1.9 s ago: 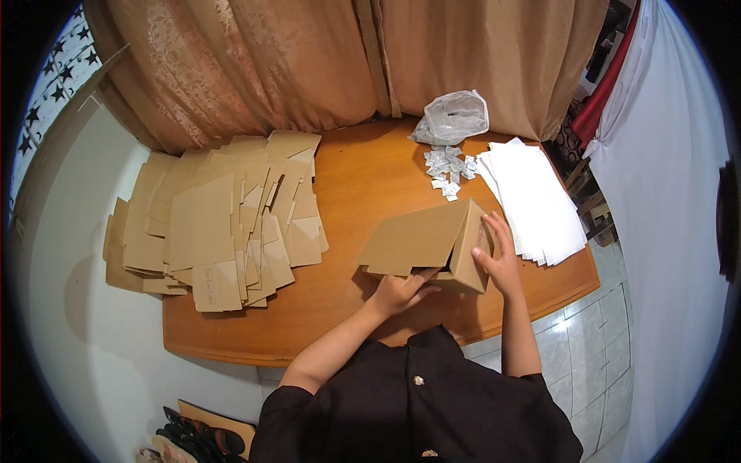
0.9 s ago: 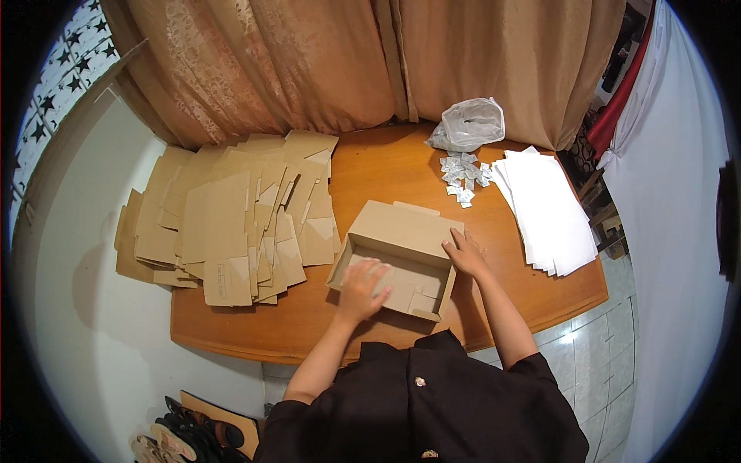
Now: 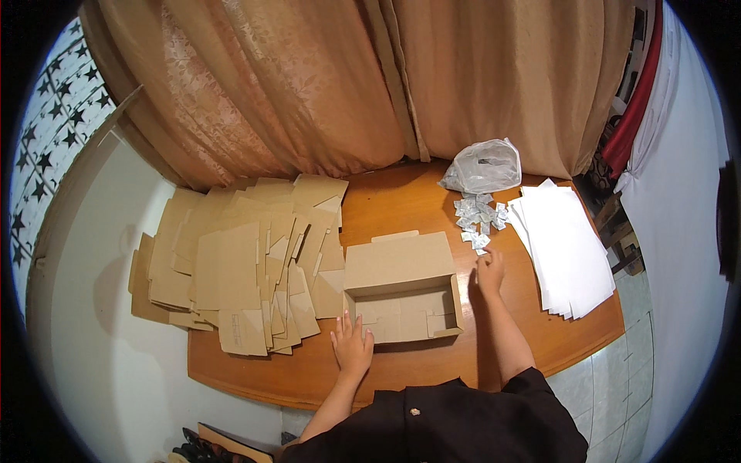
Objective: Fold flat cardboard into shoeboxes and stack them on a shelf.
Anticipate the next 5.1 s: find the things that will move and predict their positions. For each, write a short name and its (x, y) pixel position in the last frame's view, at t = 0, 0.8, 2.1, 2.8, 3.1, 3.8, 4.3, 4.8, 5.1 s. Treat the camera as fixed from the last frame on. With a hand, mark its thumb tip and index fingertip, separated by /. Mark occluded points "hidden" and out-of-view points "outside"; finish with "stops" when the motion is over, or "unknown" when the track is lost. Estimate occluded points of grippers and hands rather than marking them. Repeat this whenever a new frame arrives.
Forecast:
white paper sheet: (564, 249) (565, 254) (467, 302) (424, 303) (428, 307) (431, 300) (431, 311) stops
small silica gel packet: hidden hidden hidden hidden hidden hidden hidden (497, 234) (511, 247)
right hand: (480, 259)/(483, 250) (542, 290)/(543, 291) (420, 345)/(421, 340) (462, 319)/(475, 300) (468, 327)/(476, 310) (495, 283)/(499, 272) (482, 250)/(489, 237) (496, 239)/(501, 240) (510, 249)/(514, 242)

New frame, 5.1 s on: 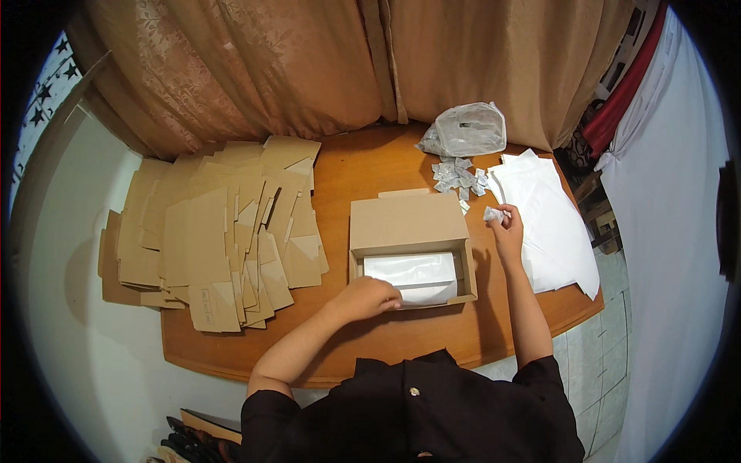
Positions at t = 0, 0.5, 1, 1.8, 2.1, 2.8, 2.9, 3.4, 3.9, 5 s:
brown cardboard shoebox: (411, 250) (411, 250) (411, 250) (414, 246) (409, 259) (403, 269) (402, 271) (401, 272) (399, 271) (356, 340)
small silica gel packet: (494, 215) (427, 267) (407, 267) (402, 267) (402, 267) hidden hidden hidden hidden hidden
left hand: (398, 307)/(395, 304) (400, 272)/(398, 265) (389, 276)/(394, 265) (387, 308)/(382, 295) (384, 307)/(377, 291) (372, 294)/(348, 268) (376, 298)/(349, 270) (381, 302)/(351, 278) (369, 300)/(361, 284) (363, 378)/(331, 358)
right hand: (492, 217)/(496, 211) (428, 267)/(429, 261) (409, 268)/(410, 267) (472, 210)/(486, 205) (471, 222)/(474, 209) (429, 302)/(463, 267) (428, 301)/(463, 267) (433, 304)/(459, 277) (439, 304)/(445, 287) (414, 363)/(406, 341)

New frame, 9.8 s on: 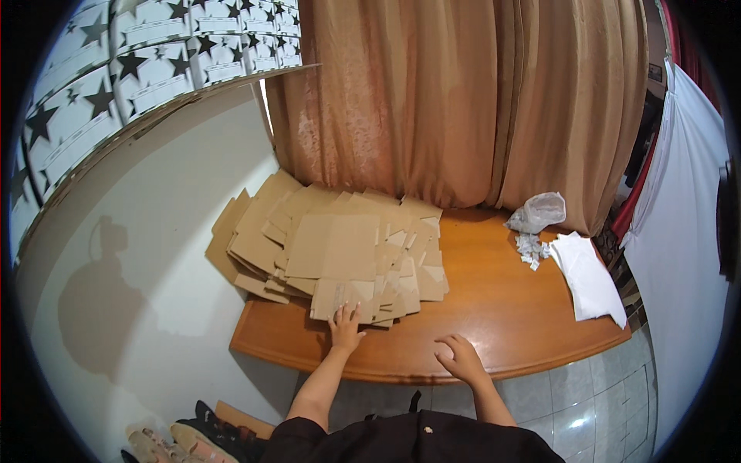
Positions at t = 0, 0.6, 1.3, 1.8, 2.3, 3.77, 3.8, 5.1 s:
brown cardboard shoebox blank: (336, 262) (367, 232) (517, 272) (498, 301) (484, 316) (491, 312) (493, 310) (504, 296)
left hand: (364, 335)/(356, 305) (327, 283)/(332, 297) (427, 274)/(433, 269) (403, 309)/(434, 300) (424, 288)/(444, 294) (429, 294)/(432, 296) (433, 292)/(435, 293) (478, 322)/(487, 300)
right hand: (438, 355)/(439, 344) (479, 327)/(479, 317) (561, 304)/(543, 292) (530, 302)/(518, 304) (525, 301)/(520, 300) (531, 306)/(521, 306) (532, 306)/(521, 304) (537, 322)/(533, 309)

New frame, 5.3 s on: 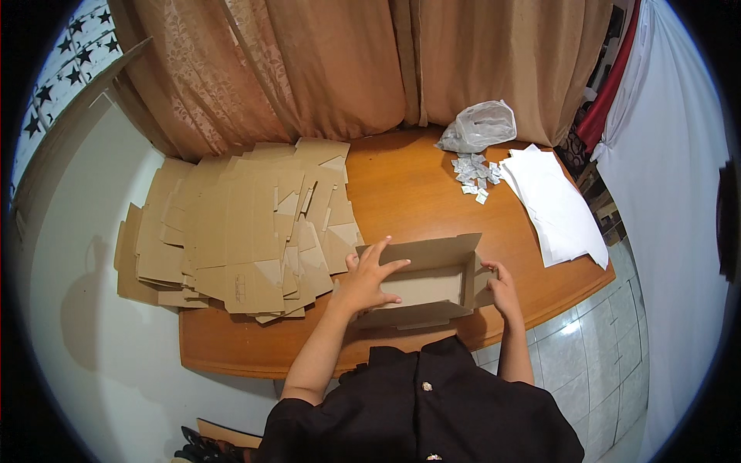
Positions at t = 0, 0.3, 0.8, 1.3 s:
brown cardboard shoebox blank: (420, 282) (427, 288) (414, 298) (415, 295)
left hand: (400, 300)/(407, 267) (402, 285)/(405, 255) (394, 313)/(401, 300) (339, 286)/(332, 268)
right hand: (492, 284)/(485, 264) (494, 288)/(486, 270) (474, 282)/(474, 267) (478, 285)/(477, 273)

